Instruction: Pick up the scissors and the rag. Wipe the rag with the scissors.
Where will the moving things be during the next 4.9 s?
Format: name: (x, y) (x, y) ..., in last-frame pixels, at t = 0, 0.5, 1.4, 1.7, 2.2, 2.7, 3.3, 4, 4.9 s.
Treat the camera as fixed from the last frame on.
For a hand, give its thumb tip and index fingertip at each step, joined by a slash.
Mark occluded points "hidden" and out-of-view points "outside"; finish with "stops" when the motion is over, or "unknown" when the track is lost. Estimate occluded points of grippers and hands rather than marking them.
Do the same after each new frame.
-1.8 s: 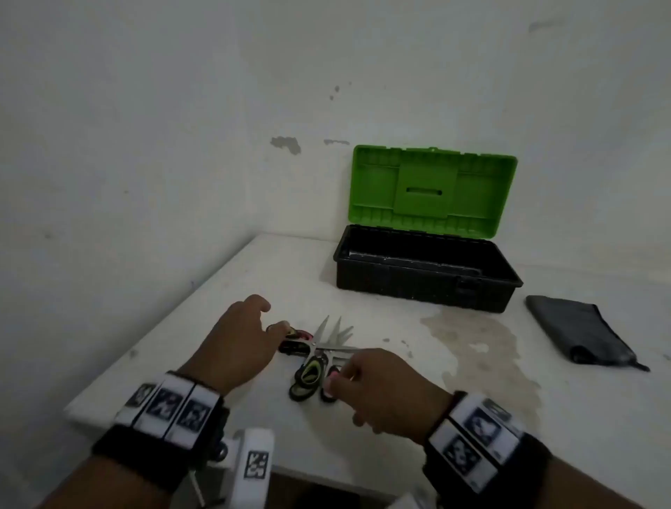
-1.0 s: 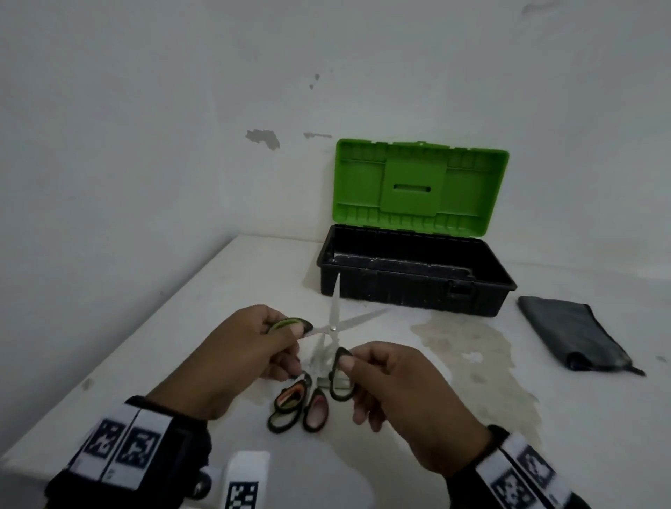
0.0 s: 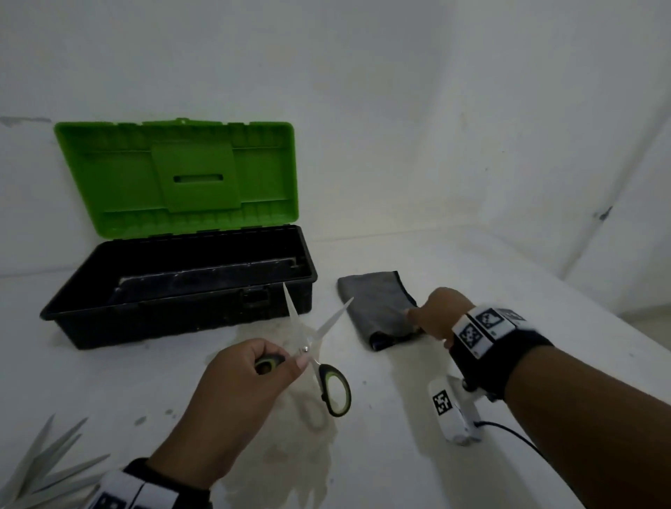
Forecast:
green and black scissors: (305, 349) (274, 351) (134, 380) (144, 377) (160, 379) (165, 373) (166, 372) (174, 346) (159, 347)
gray and purple rag: (380, 307) (375, 310) (232, 458) (213, 464) (219, 465) (226, 465) (238, 462) (235, 440) (249, 417)
left hand: (306, 349)/(295, 365) (279, 357)/(266, 373) (140, 390)/(115, 409) (155, 386)/(121, 400) (176, 387)/(140, 401) (181, 387)/(142, 402) (179, 387)/(141, 399) (187, 358)/(152, 368) (175, 359)/(134, 377)
right hand: (407, 309)/(429, 323) (388, 293)/(403, 305) (200, 380)/(199, 347) (165, 380)/(155, 374) (179, 362)/(189, 368) (192, 341)/(207, 356) (204, 324)/(220, 342) (206, 309)/(221, 330) (223, 278)/(236, 299)

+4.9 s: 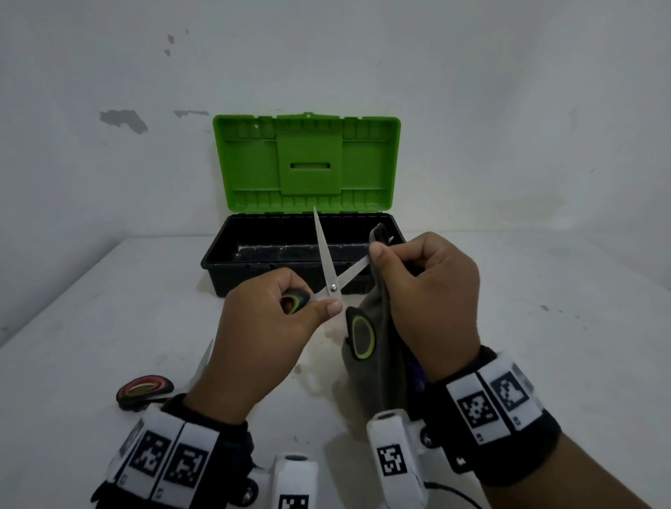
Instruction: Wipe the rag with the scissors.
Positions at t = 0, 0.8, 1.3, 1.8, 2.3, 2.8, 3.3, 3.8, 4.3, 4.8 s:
green and black scissors: (333, 288) (333, 283) (336, 287) (335, 289) (328, 288) (339, 287) (340, 290) (334, 291) (335, 299) (346, 329)
gray and purple rag: (380, 359) (369, 367) (378, 356) (382, 356) (403, 340) (386, 380) (385, 373) (386, 375) (393, 365) (425, 351)
left hand: (342, 298)/(313, 307) (344, 298)/(317, 301) (342, 302)/(317, 305) (343, 305)/(317, 307) (336, 297)/(311, 303) (349, 302)/(325, 310) (348, 306)/(322, 317) (342, 305)/(312, 321) (342, 311)/(307, 325) (313, 328)/(315, 327)
right hand: (379, 242)/(386, 260) (350, 263)/(358, 279) (376, 245)/(383, 265) (378, 245)/(386, 267) (421, 215)/(424, 237) (354, 289)/(367, 296) (372, 262)/(383, 276) (369, 263)/(381, 279) (397, 249)/(406, 266) (453, 240)/(452, 247)

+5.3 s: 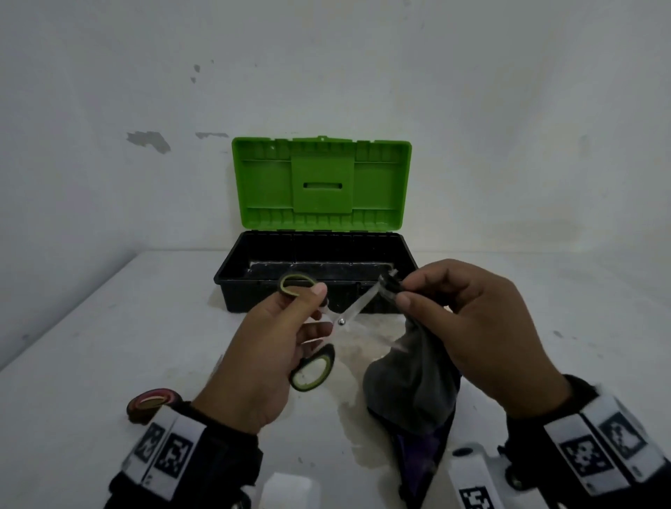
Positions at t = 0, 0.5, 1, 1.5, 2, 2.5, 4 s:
green and black scissors: (341, 321) (344, 319) (355, 316) (348, 315) (345, 313) (344, 314) (347, 310)
gray and purple rag: (414, 388) (399, 406) (390, 402) (387, 396) (385, 394) (388, 390) (384, 375)
left hand: (323, 287)/(331, 299) (331, 272)/(343, 289) (332, 272)/(342, 292) (323, 273)/(333, 291) (321, 272)/(328, 291) (323, 273)/(331, 293) (349, 295)/(343, 301)
right hand: (399, 304)/(402, 296) (360, 322)/(367, 308) (370, 302)/(374, 302) (374, 294)/(378, 293) (374, 288)/(378, 296) (386, 281)/(389, 291) (383, 272)/(389, 289)

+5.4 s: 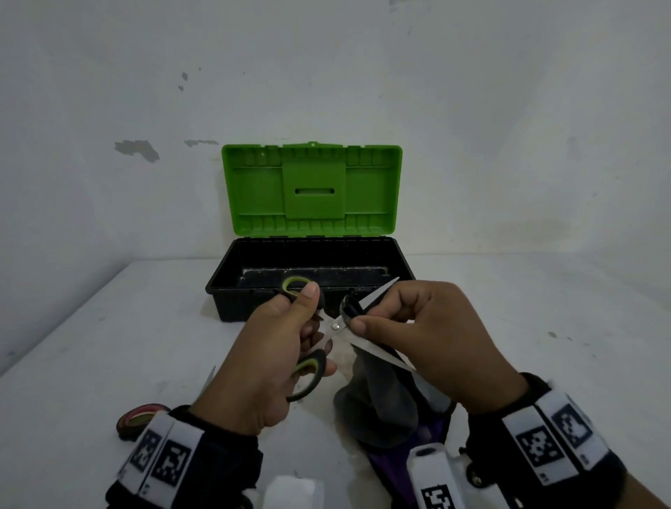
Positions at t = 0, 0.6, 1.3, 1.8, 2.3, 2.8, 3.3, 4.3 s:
green and black scissors: (335, 326) (331, 327) (325, 332) (320, 332) (320, 315) (339, 303) (334, 302) (344, 323)
gray and purple rag: (390, 404) (385, 393) (387, 395) (393, 388) (391, 398) (389, 403) (385, 414) (375, 413)
left hand: (314, 280)/(325, 303) (313, 282)/(320, 309) (309, 288)/(317, 311) (301, 289)/(307, 317) (313, 300)/(318, 307) (337, 319)/(336, 314) (320, 312)/(322, 315) (363, 336)/(330, 332)
right hand: (354, 320)/(374, 328) (378, 293)/(391, 307) (383, 294)/(393, 310) (409, 277)/(418, 295) (389, 297)/(393, 311) (349, 283)/(375, 332) (371, 310)/(375, 345) (354, 313)/(359, 312)

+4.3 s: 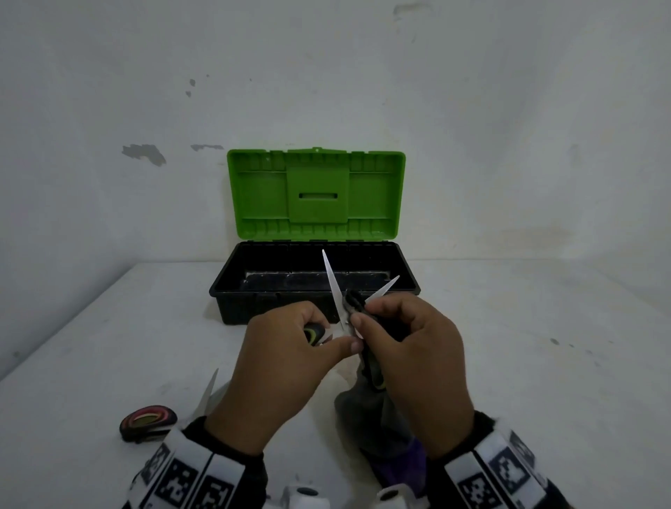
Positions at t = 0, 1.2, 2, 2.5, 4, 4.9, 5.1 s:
gray and purple rag: (377, 418) (380, 408) (380, 411) (386, 404) (383, 397) stops
left hand: (366, 341)/(334, 336) (365, 345)/(329, 338) (362, 352)/(327, 345) (369, 348)/(333, 343) (357, 348)/(326, 349) (355, 340)/(320, 348) (355, 348)/(320, 351)
right hand: (357, 318)/(362, 317) (376, 292)/(382, 305) (374, 301)/(378, 315) (393, 285)/(396, 298) (384, 291)/(387, 310) stops

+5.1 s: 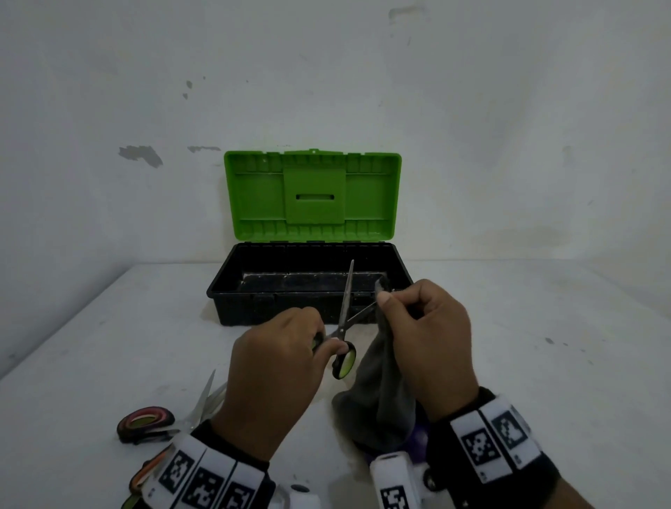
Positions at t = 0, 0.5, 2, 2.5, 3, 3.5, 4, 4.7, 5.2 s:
green and black scissors: (341, 331) (337, 317) (354, 327) (336, 321) (347, 333) (342, 324) (343, 327) (342, 328) (335, 318)
gray and purple rag: (380, 397) (385, 402) (406, 395) (417, 391) (420, 385) (399, 400) (388, 415) (381, 411) (372, 406)
left hand: (352, 349)/(317, 352) (354, 334)/(321, 336) (373, 355)/(329, 351) (321, 340)/(323, 326) (317, 309)/(324, 315) (305, 283)/(323, 295) (313, 288)/(331, 302) (314, 287)/(324, 311) (307, 279)/(320, 300)
right hand: (383, 292)/(386, 311) (380, 311)/(389, 309) (417, 279)/(424, 293) (464, 293)/(465, 299) (444, 287)/(452, 291) (394, 309)/(401, 305) (355, 335)/(360, 324) (359, 313)/(364, 319) (351, 303)/(357, 313)

